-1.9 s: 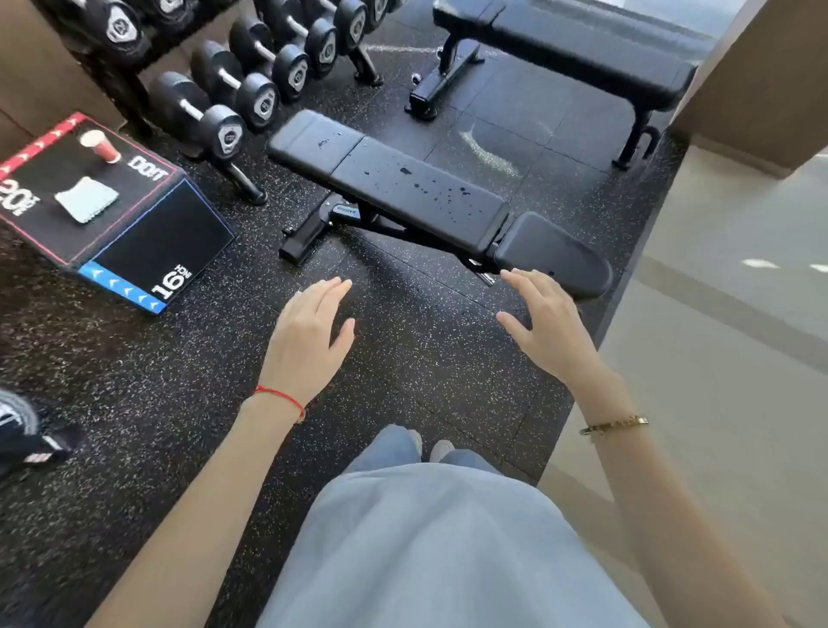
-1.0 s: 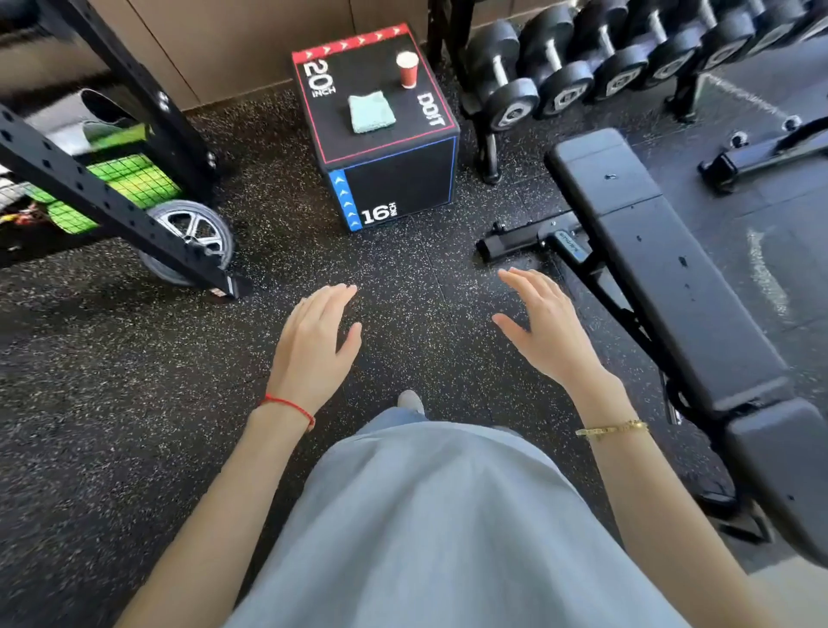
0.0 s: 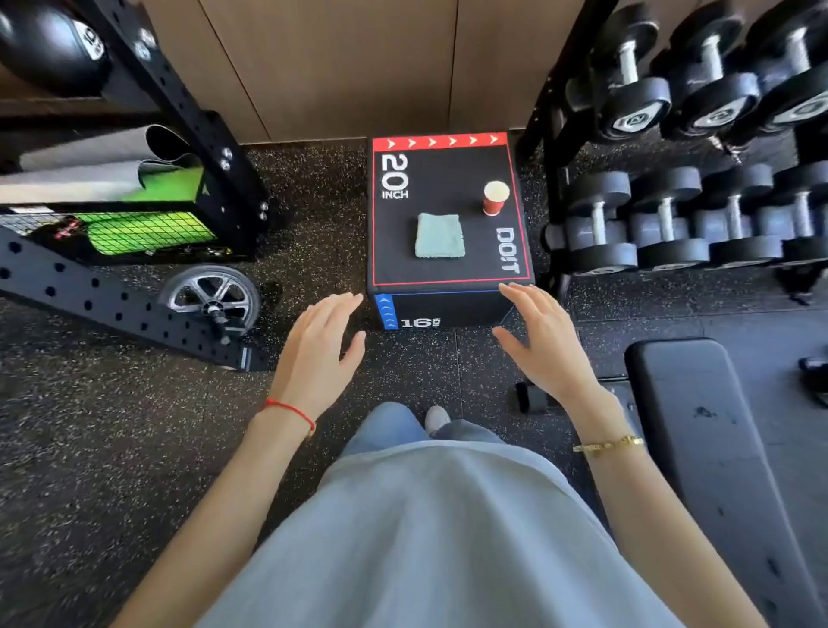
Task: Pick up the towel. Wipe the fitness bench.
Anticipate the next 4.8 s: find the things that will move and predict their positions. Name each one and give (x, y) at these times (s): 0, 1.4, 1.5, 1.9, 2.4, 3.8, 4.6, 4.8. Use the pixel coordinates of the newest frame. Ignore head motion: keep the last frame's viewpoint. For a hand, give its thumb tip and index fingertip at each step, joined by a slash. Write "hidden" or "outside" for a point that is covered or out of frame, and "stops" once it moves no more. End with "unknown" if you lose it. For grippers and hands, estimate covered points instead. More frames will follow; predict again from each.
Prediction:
light green towel: (440, 236) (440, 236) (440, 236) (430, 237) (463, 200) (814, 439) (713, 421) (707, 418)
left hand: (356, 332)/(354, 297) (398, 219)/(397, 211) (401, 226)/(399, 218) (399, 228)/(398, 220) (412, 192)/(414, 183) (739, 335)/(733, 333) (670, 371)/(683, 366) (673, 371)/(683, 364)
right hand: (498, 329)/(505, 287) (435, 237)/(440, 215) (433, 244)/(439, 219) (438, 241)/(437, 229) (468, 208)/(473, 192) (816, 453)/outside (710, 430)/(729, 428) (708, 424)/(735, 422)

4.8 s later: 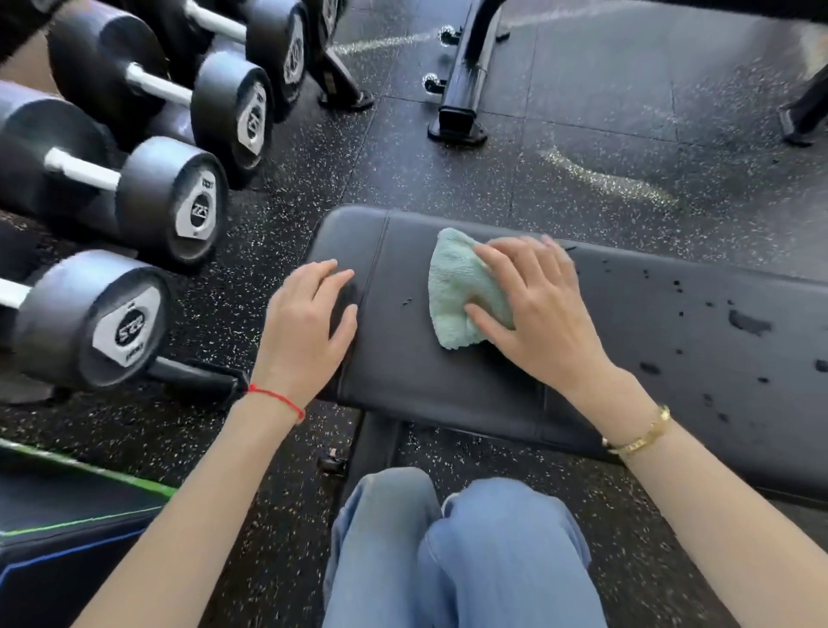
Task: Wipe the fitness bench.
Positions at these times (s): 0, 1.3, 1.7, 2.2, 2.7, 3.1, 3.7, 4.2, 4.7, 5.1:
light green towel: (463, 290) (422, 303) (416, 255) (396, 240) (357, 232) (402, 229) (470, 244) (477, 251) (355, 301) (347, 305)
left hand: (347, 307)/(343, 276) (333, 313)/(334, 279) (329, 314)/(331, 279) (321, 316)/(318, 281) (319, 317)/(316, 282) (316, 317)/(318, 286) (319, 321)/(320, 288) (320, 321)/(319, 288) (289, 364)/(278, 326) (288, 389)/(274, 340)
right hand: (475, 300)/(484, 249) (416, 315)/(414, 266) (412, 259)/(411, 220) (394, 245)/(391, 205) (356, 237)/(344, 202) (410, 230)/(402, 202) (475, 250)/(470, 214) (478, 256)/(473, 219) (349, 307)/(336, 271) (350, 304)/(328, 271)

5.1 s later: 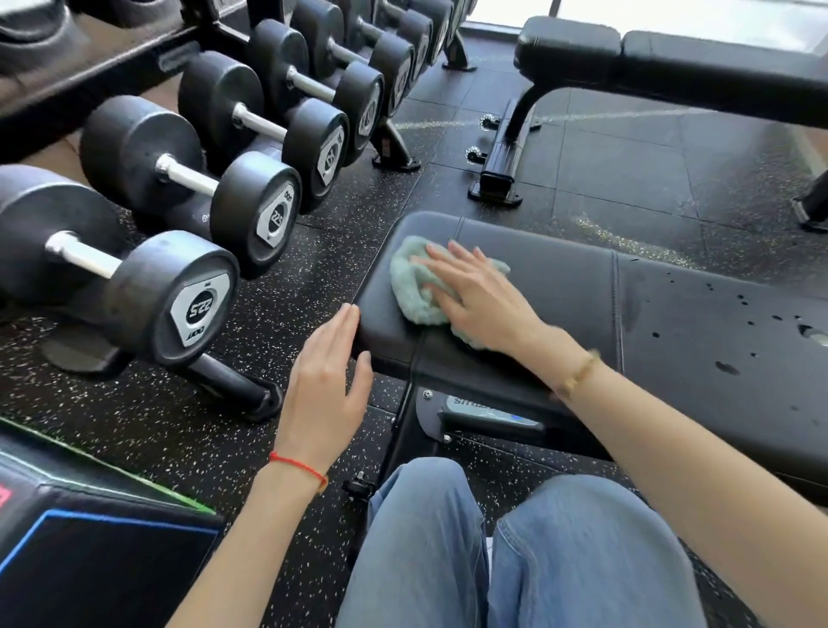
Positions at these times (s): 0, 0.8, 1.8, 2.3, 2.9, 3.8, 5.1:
light green towel: (428, 281) (455, 339) (635, 335) (632, 313) (662, 346) (637, 356) (796, 373)
left hand: (365, 353)/(353, 309) (384, 323)/(377, 290) (550, 328)/(545, 296) (546, 326)/(547, 293) (544, 327)/(548, 293) (543, 328)/(547, 294) (612, 343)/(593, 306)
right hand: (430, 283)/(412, 251) (460, 353)/(439, 313) (638, 356)/(632, 312) (630, 331)/(618, 291) (670, 366)/(650, 326) (636, 383)/(617, 337) (819, 407)/(798, 357)

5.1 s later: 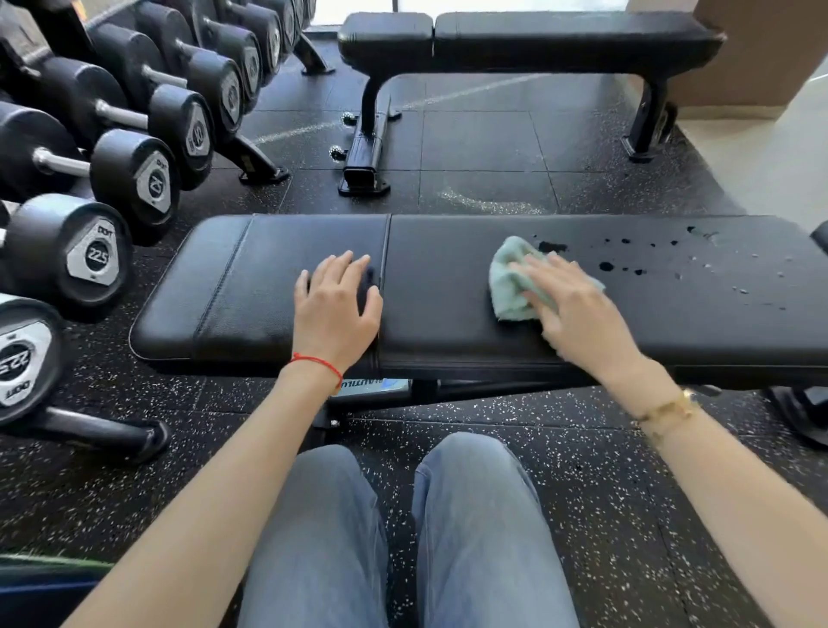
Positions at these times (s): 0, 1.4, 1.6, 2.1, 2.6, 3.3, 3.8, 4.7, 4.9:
light green towel: (521, 277) (526, 237) (450, 304) (450, 301) (447, 270) (487, 301) (575, 311) (605, 222) (590, 274)
left hand: (371, 290)/(363, 262) (370, 291)/(367, 261) (370, 293)/(366, 262) (369, 292)/(365, 262) (369, 292)/(366, 263) (374, 294)/(366, 264) (497, 286)/(486, 255) (528, 293)/(515, 262) (528, 296)/(514, 262)
right hand: (542, 300)/(520, 264) (531, 253)/(516, 223) (467, 327)/(438, 291) (466, 328)/(437, 290) (458, 292)/(436, 256) (501, 320)/(476, 283) (589, 339)/(569, 294) (610, 227)/(594, 203) (603, 291)/(576, 261)

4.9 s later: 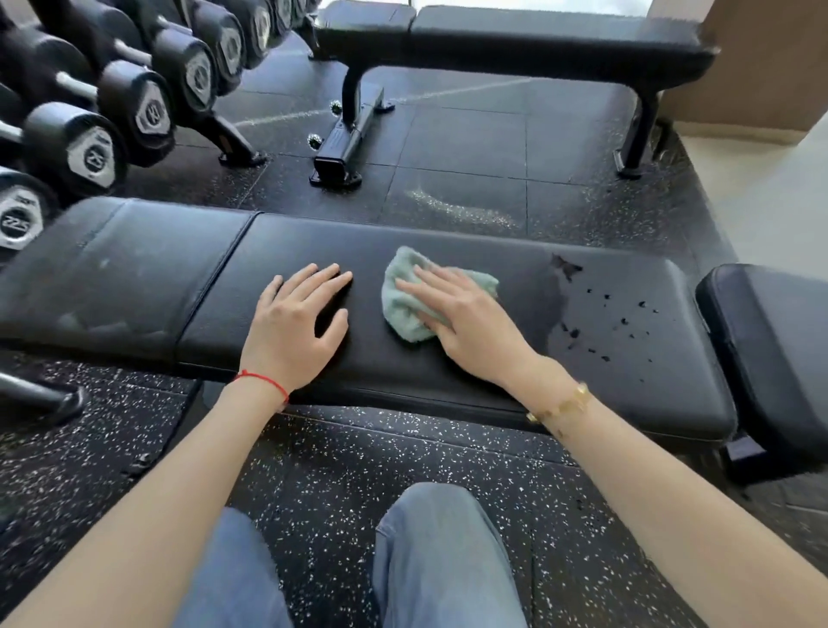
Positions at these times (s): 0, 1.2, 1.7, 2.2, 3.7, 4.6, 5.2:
light green towel: (418, 294) (447, 349) (448, 332) (501, 323) (509, 264) (413, 296) (442, 253)
left hand: (342, 310)/(346, 273) (342, 311)/(347, 277) (342, 311)/(346, 276) (384, 322)/(379, 283) (383, 322)/(379, 283) (300, 317)/(301, 283) (301, 314)/(300, 282)
right hand: (430, 314)/(404, 279) (462, 373)/(437, 333) (460, 357)/(437, 318) (510, 347)/(495, 309) (511, 282)/(499, 248) (434, 309)/(409, 278) (463, 273)/(437, 237)

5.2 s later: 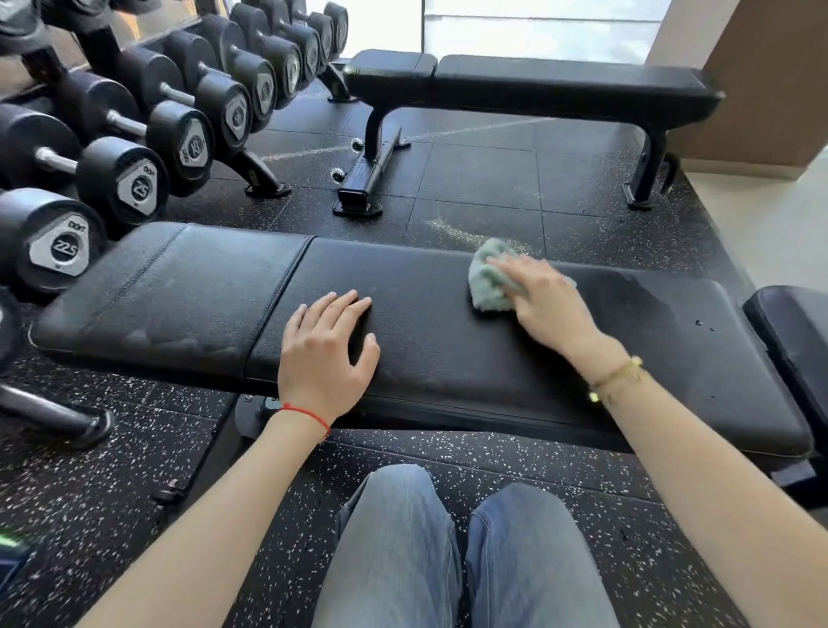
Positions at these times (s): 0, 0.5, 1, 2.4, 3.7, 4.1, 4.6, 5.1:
light green towel: (497, 274) (491, 284) (487, 316) (572, 284) (715, 390) (685, 386) (620, 295) (647, 302)
left hand: (367, 332)/(363, 302) (367, 333)/(363, 302) (370, 336)/(362, 303) (494, 348)/(479, 311) stops
right hand: (518, 294)/(492, 259) (519, 300)/(492, 268) (518, 333)/(484, 304) (571, 301)/(561, 273) (728, 414)/(710, 367) (695, 412)/(674, 369) (622, 308)/(602, 281) (650, 319)/(628, 290)

